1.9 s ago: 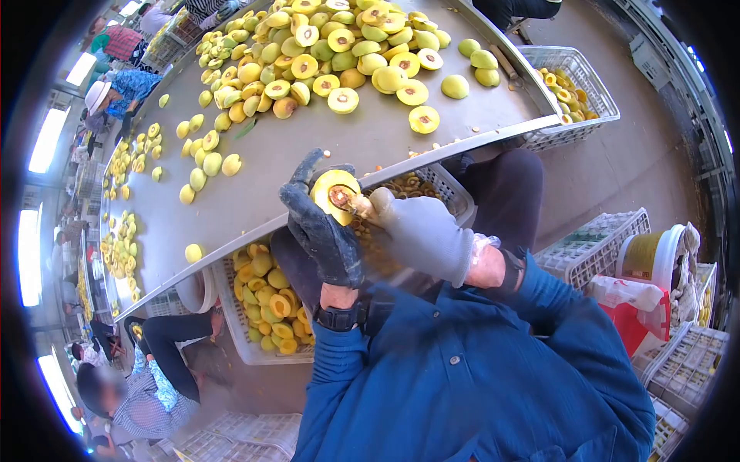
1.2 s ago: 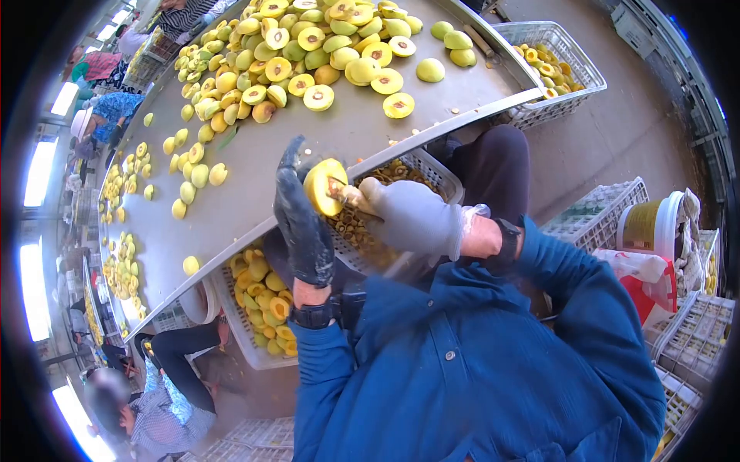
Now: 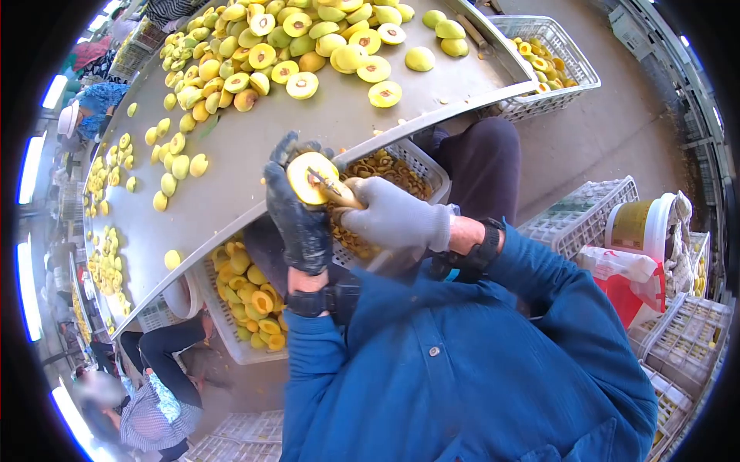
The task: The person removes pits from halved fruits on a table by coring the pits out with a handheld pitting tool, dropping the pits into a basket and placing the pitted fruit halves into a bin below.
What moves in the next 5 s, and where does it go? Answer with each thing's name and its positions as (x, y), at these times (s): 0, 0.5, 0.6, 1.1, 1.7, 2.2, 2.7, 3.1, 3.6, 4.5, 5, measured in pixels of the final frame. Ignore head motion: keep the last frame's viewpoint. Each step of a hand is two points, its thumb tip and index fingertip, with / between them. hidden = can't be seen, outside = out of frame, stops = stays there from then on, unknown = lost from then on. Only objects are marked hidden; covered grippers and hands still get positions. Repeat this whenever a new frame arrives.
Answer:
wooden-handled pitting tool: (336, 191) (340, 205) (336, 206) (333, 207) (338, 199) (338, 208) (334, 202) (328, 207) (325, 216) (313, 212) (321, 229)
yellow peach half: (312, 178) (312, 192) (311, 190) (307, 190) (315, 177) (314, 177) (301, 175) (291, 190) (290, 202) (287, 192) (295, 208)
left hand: (260, 175)/(293, 145) (249, 194)/(294, 153) (244, 192)/(290, 151) (247, 199)/(284, 155) (252, 172)/(297, 132) (244, 153)/(317, 139) (241, 151)/(303, 144) (234, 167)/(299, 156) (238, 177)/(289, 156) (234, 177)/(274, 155) (245, 182)/(279, 174)
right hand: (339, 219)/(342, 205) (350, 228)/(358, 209) (346, 227)/(355, 209) (342, 229)/(345, 212) (358, 224)/(357, 208) (353, 237)/(354, 220) (341, 235)/(348, 209) (342, 234)/(346, 203) (335, 240)/(337, 221) (333, 236)/(334, 217) (342, 256)/(346, 244)

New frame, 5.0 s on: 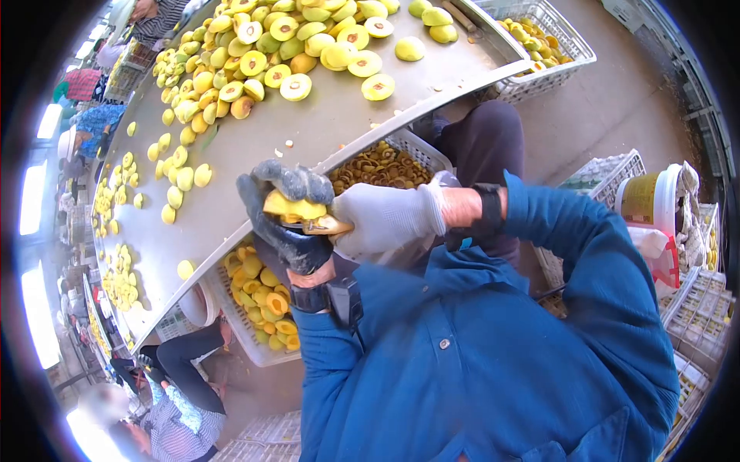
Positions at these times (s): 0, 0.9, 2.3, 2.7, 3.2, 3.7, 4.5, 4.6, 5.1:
wooden-handled pitting tool: (323, 225) (376, 221) (330, 132) (325, 191) (336, 208) (330, 214) (343, 214) (344, 214) (329, 236)
yellow peach half: (294, 207) (257, 278) hidden hidden hidden hidden hidden hidden hidden
yellow peach half: (296, 88) (296, 88) (308, 159) (297, 186) (310, 198) (305, 202) (325, 196) (324, 195) (303, 208)
left hand: (243, 187)/(275, 175) (234, 296)/(242, 266) (272, 154)/(290, 129) (260, 192)/(275, 159) (288, 196)/(282, 173) (275, 207)/(279, 179) (291, 185)/(321, 170) (290, 186)/(323, 169) (241, 210)/(293, 179)
right hand: (345, 250)/(349, 238) (380, 231)/(382, 214) (318, 151)/(321, 147) (338, 214)/(346, 194) (351, 227)/(363, 212) (345, 240)/(357, 218) (364, 230)/(368, 222) (357, 229)/(361, 219) (345, 261)/(343, 244)

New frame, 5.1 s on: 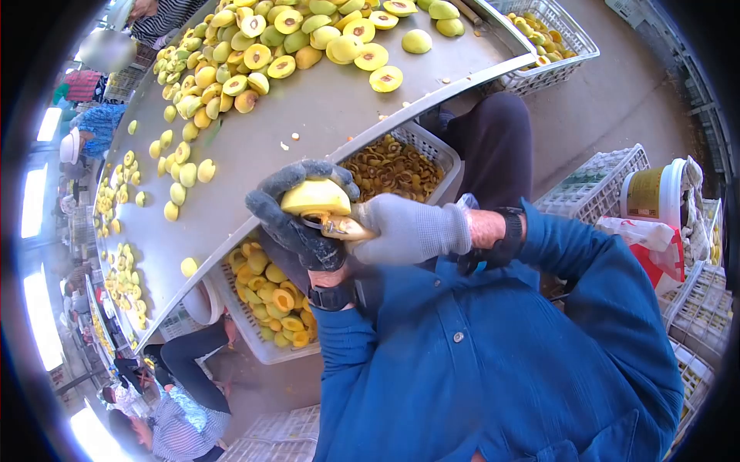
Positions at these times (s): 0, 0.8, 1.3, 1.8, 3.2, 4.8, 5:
wooden-handled pitting tool: (341, 228) (396, 187) (471, 122) (380, 103) (347, 205) (371, 190) (387, 197)
yellow peach half: (314, 199) (244, 286) hidden hidden hidden hidden hidden
yellow peach half: (385, 79) (385, 79) (390, 77) (354, 122) (320, 186) (263, 230) (236, 280)
left hand: (250, 200)/(305, 168) (226, 285)/(221, 282) (394, 80)/(382, 62) (347, 108)/(342, 93) (271, 173)/(296, 139) (250, 234)/(242, 210) (229, 274)/(219, 268)
right hand: (358, 253)/(355, 236) (406, 198)/(410, 185) (462, 137)/(463, 121) (370, 125)/(368, 126) (362, 232)/(360, 211) (381, 201)/(389, 191) (393, 206)/(402, 197)

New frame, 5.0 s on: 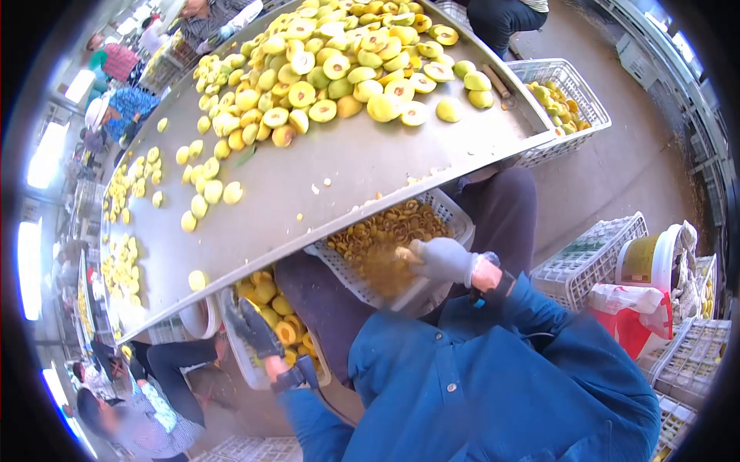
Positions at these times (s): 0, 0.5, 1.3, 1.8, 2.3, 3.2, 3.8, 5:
wooden-handled pitting tool: (406, 254) (426, 245) (378, 226) (374, 250) (391, 262) (422, 249) hidden (377, 208)
yellow peach half: (384, 106) (384, 106) (342, 218) (343, 220) (365, 226) hidden hidden hidden
yellow peach half: (323, 111) (323, 111) (323, 111) (323, 111) (323, 111) (323, 111) (322, 115) (349, 232)
left hand: (244, 298)/(234, 290) (397, 119)/(403, 87) (299, 200)/(343, 177) (312, 216)/(340, 191) (326, 205)/(378, 198) (286, 200)/(270, 185) (347, 122)/(336, 115) (345, 232)/(332, 214)
right hand: (411, 263)/(419, 256) (432, 258)/(437, 251) (382, 242)/(391, 226) (374, 276)/(380, 265) (393, 286)/(393, 296) (425, 261)/(427, 258) (418, 264)/(423, 254) (369, 232)/(368, 212)

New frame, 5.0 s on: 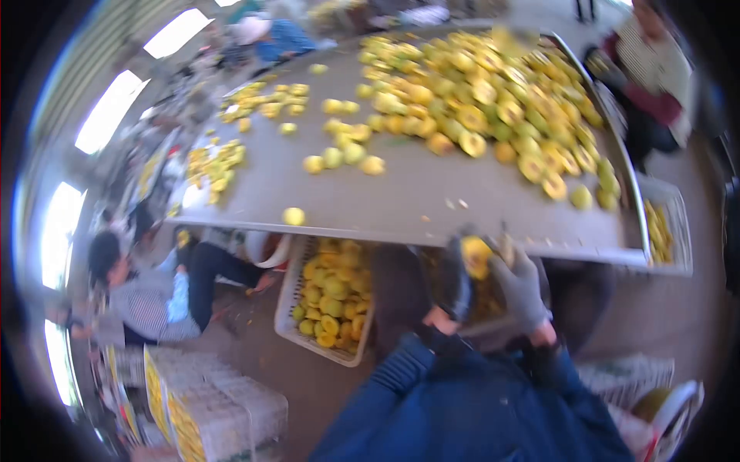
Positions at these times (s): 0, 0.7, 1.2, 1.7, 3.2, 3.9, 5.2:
wooden-handled pitting tool: (506, 248) (485, 275) (484, 275) (486, 278) (514, 295) (500, 280) (509, 264)
yellow peach half: (475, 255) (482, 254) (490, 254) (494, 257) hidden hidden hidden
yellow peach half: (372, 165) (372, 165) (372, 165) (372, 165) (372, 165) (404, 176) (510, 249)
left hand: (475, 254)/(470, 234) (480, 240)/(465, 218) (484, 243)/(468, 219) (463, 248)/(474, 224) (325, 254)/(314, 248) (397, 175)/(401, 175) (524, 246)/(521, 228)
right hand: (493, 264)/(496, 248) (485, 293)/(499, 286) (482, 295)/(493, 285) (484, 296)/(494, 288) (512, 305)/(522, 298) (496, 290)/(505, 283) (508, 282)/(520, 277)

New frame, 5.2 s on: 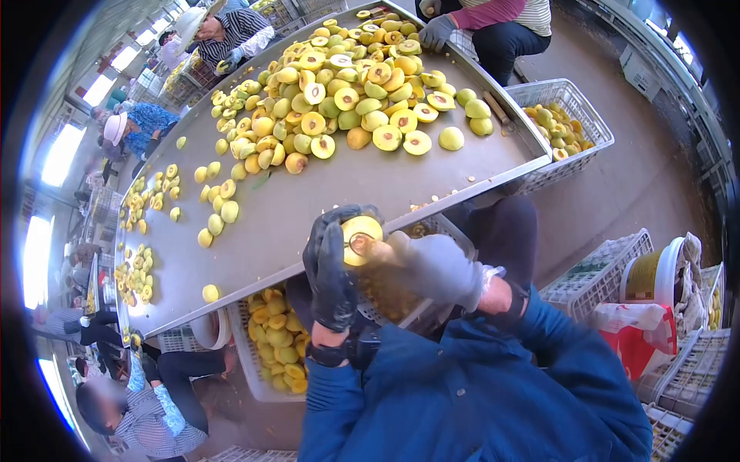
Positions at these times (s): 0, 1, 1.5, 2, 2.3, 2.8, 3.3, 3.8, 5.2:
wooden-handled pitting tool: (377, 249) (394, 267) (398, 284) (389, 259) (397, 243) (362, 256) (379, 244) (412, 262) hidden
yellow peach half: (360, 239) (369, 241) (386, 259) (371, 233) (362, 234) (357, 234) (337, 265) hidden hidden
handful of peach halves: (281, 157) (281, 157) (281, 157) (281, 157) (281, 157) (281, 157) (281, 157) (281, 157) (301, 188)
left hand: (364, 231)/(357, 214) (326, 239)/(349, 206) (342, 248)/(388, 232) (323, 220)/(361, 205) (330, 226)/(352, 200) (329, 249)/(347, 220) (297, 271)/(320, 240) (252, 319)/(243, 318) (299, 169)/(295, 160)
right hand: (386, 267)/(396, 255) (397, 298)/(396, 306) (405, 310)/(409, 313) (399, 277)/(400, 265) (388, 258)/(390, 229) (366, 268)/(374, 252) (369, 266)/(379, 234) (412, 273)/(416, 260) (407, 283)/(407, 269)

